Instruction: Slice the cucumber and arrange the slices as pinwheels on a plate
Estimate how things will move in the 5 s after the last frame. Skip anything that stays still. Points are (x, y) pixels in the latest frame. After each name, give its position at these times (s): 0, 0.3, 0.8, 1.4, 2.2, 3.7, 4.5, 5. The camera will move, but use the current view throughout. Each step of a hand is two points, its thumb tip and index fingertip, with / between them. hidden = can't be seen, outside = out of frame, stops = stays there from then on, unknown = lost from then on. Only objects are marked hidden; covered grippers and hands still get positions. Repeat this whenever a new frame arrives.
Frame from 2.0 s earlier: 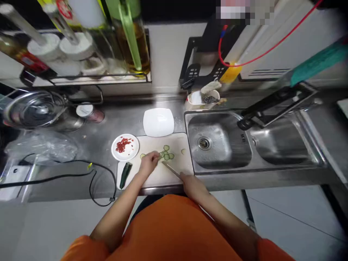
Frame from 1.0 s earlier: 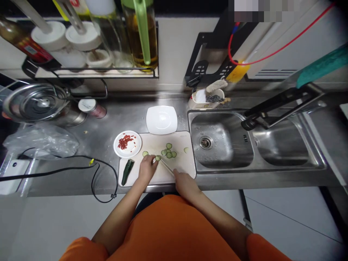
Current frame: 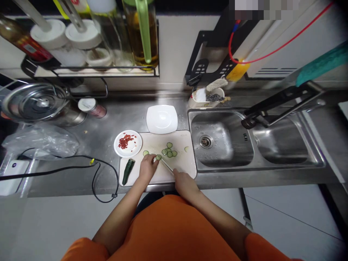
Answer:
cucumber slice: (159, 157) (159, 157) (160, 158) (146, 153) stops
left hand: (157, 159)/(157, 156) (157, 159)/(157, 156) (157, 158)/(158, 160) (143, 155)/(145, 154) (163, 155)/(164, 148) (157, 158)/(157, 154) stops
right hand: (180, 179)/(175, 175) (178, 179)/(173, 174) (186, 184)/(180, 180) (187, 184)/(181, 179) (188, 183)/(182, 179) (180, 178)/(174, 169) (178, 177)/(173, 169) (179, 178)/(174, 174)

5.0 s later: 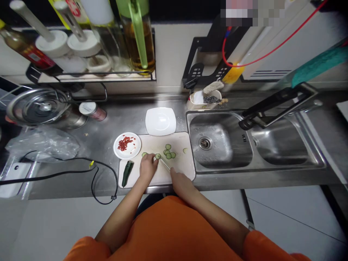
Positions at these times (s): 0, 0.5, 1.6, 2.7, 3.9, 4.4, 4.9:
kitchen knife: (166, 165) (171, 169) (172, 169) (172, 168) (166, 163) (167, 164) (171, 168)
cucumber slice: (158, 157) (159, 157) (144, 155) (144, 155) (144, 155) (144, 155) hidden
cucumber slice: (168, 146) (168, 146) (169, 146) (159, 155) (158, 156) (158, 156) (153, 155)
left hand: (156, 159)/(156, 155) (155, 157)/(157, 157) (167, 148)/(168, 145) (158, 157)/(158, 153) (156, 159)/(157, 154) (156, 158)/(157, 155) (151, 156)/(152, 156)
right hand: (177, 179)/(172, 175) (185, 183)/(178, 178) (185, 182)/(179, 173) (186, 181)/(179, 173) (177, 176)/(172, 170) (177, 177)/(172, 172) (184, 182)/(177, 176)

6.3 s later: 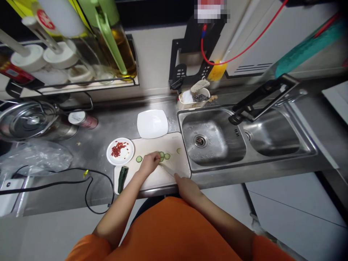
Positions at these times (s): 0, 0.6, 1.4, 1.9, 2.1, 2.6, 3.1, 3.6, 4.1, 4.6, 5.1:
kitchen knife: (169, 170) (169, 171) (162, 166) (160, 166) (160, 166) (160, 166) (167, 172) stops
cucumber slice: (162, 158) (151, 158) (152, 159) (152, 158) (152, 158) (152, 158) (147, 158) (139, 159) (139, 159) (139, 159) hidden
cucumber slice: hidden (161, 155) (161, 155) (161, 155) (161, 155) (161, 155) (161, 155) (161, 155) (161, 155) (161, 155) (152, 158)
left hand: (158, 159)/(160, 159) (152, 158)/(150, 155) (152, 161)/(151, 157) (152, 161)/(151, 157) (152, 161)/(151, 157) (152, 161)/(151, 158) (146, 158)/(145, 158) (136, 159)/(138, 158) (152, 157)/(152, 153) (160, 157)/(162, 155) (150, 157)/(153, 157)
right hand: (183, 184)/(176, 178) (183, 183)/(176, 177) (175, 178)/(169, 172) (171, 177)/(167, 171) (171, 177)/(167, 172) (171, 179)/(166, 174) (181, 185)/(175, 180) stops

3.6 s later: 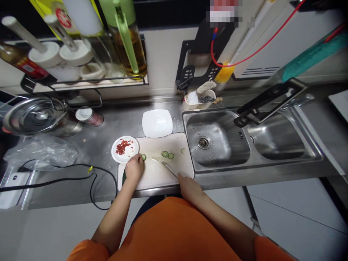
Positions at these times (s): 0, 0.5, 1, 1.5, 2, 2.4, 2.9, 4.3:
kitchen knife: (172, 171) (172, 170) (173, 171) (173, 170) (165, 165) (162, 165) (162, 165) (169, 170)
cucumber slice: (165, 154) (165, 154) (165, 154) (156, 158) (155, 158) (155, 158) (155, 158) (143, 157)
left hand: (141, 157)/(142, 157) (156, 156)/(157, 153) (164, 157)/(166, 154) (154, 156)/(157, 156) (153, 160)/(153, 157) (153, 160)/(154, 157) (153, 160)/(153, 157) (140, 158)/(140, 157)
right hand: (185, 185)/(179, 179) (185, 185)/(179, 178) (186, 183)/(180, 179) (187, 184)/(180, 177) (177, 181)/(171, 174) (174, 178)/(169, 174) (174, 177)/(169, 173) (183, 185)/(176, 180)

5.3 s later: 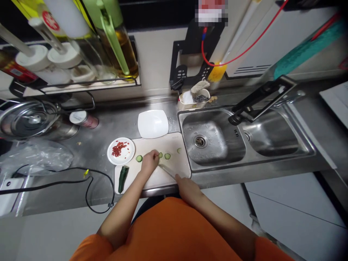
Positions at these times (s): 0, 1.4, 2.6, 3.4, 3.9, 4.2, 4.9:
kitchen knife: (169, 172) (160, 164) (168, 171) stops
cucumber slice: (160, 155) (153, 158) (143, 157) (139, 158) stops
cucumber slice: (167, 156) (167, 156) (167, 156) (167, 156) (168, 157) (168, 157) (152, 160)
left hand: (156, 157)/(159, 156) (151, 160)/(151, 157) (142, 157)/(141, 158) (163, 157)/(164, 153) (164, 157)/(167, 155) (166, 157)/(167, 155) (152, 163)/(152, 159)
right hand: (184, 186)/(177, 181) (171, 175)/(167, 172) (182, 183)/(176, 179) (181, 182)/(176, 179) (182, 182)/(177, 180) (182, 183)/(177, 179) (182, 181)/(176, 176)

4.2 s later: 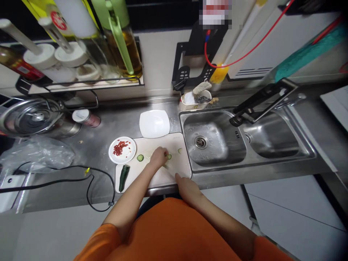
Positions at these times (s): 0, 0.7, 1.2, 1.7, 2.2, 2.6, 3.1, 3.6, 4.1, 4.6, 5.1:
kitchen knife: (170, 170) (170, 168) (164, 167) (162, 166) (162, 165) (167, 171) (168, 171) (169, 173) (182, 148) (181, 148) (183, 168)
cucumber slice: (169, 157) (153, 160) (154, 160) (154, 159) (154, 159) (154, 160) (141, 157) stops
left hand: (167, 156)/(168, 155) (153, 162)/(153, 159) (153, 163)/(153, 158) (153, 162)/(153, 158) (153, 162)/(153, 158) (153, 161)/(153, 160) (141, 159)/(140, 159) (137, 159)/(138, 158) (138, 159)/(139, 157) (139, 155)/(141, 153) (143, 135)/(140, 133)
right hand: (183, 183)/(177, 179) (183, 181)/(177, 176) (176, 179)/(171, 175) (174, 178)/(170, 174) (173, 178)/(168, 175) (180, 183)/(175, 180) (181, 184)/(176, 180) (182, 182)/(176, 179) (187, 166)/(184, 154) (182, 163)/(181, 152) (174, 145)/(176, 138)

